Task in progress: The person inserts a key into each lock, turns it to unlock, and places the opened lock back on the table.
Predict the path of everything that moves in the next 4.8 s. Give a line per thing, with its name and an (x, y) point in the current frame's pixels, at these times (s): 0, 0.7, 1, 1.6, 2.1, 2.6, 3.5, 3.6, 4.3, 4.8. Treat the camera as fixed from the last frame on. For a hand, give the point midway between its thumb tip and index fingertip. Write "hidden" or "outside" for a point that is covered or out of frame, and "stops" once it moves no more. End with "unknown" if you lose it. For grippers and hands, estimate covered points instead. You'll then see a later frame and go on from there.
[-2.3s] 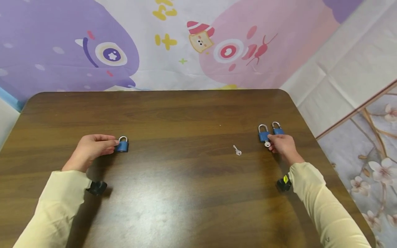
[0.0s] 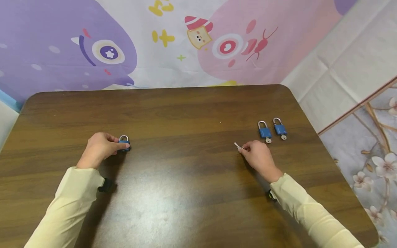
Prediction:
blue padlock: (124, 144) (124, 145) (124, 145) (123, 144) (138, 138) (154, 134) (163, 136) (164, 136) (166, 136) (165, 133)
small silver key: (239, 147) (236, 147) (236, 147) (235, 146) (211, 145) (173, 149) (169, 148) (170, 148) (170, 145) (170, 143)
left hand: (127, 145) (126, 144) (126, 144) (125, 144) (140, 137) (154, 133) (163, 136) (163, 136) (166, 136) (165, 133)
right hand: (236, 149) (235, 149) (235, 150) (234, 148) (210, 147) (175, 151) (169, 149) stops

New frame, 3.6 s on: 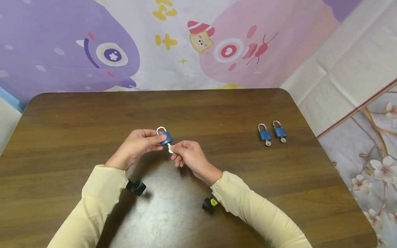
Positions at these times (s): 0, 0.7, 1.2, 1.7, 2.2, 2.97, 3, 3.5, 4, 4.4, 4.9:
blue padlock: (165, 137) (167, 137) (167, 134) (167, 135) (167, 136) (172, 142) (172, 142) (176, 145) (184, 143) (200, 140) (220, 137)
small silver key: (171, 149) (171, 146) (171, 144) (171, 145) (170, 146) (177, 153) (176, 153) (181, 156) (189, 153) (205, 150) (223, 146)
left hand: (165, 138) (167, 137) (167, 135) (168, 137) (167, 137) (173, 142) (173, 142) (176, 145) (184, 143) (198, 141) (217, 140)
right hand: (170, 149) (169, 146) (170, 148) (171, 148) (169, 149) (176, 142) (176, 142) (179, 145) (187, 143) (201, 140) (220, 137)

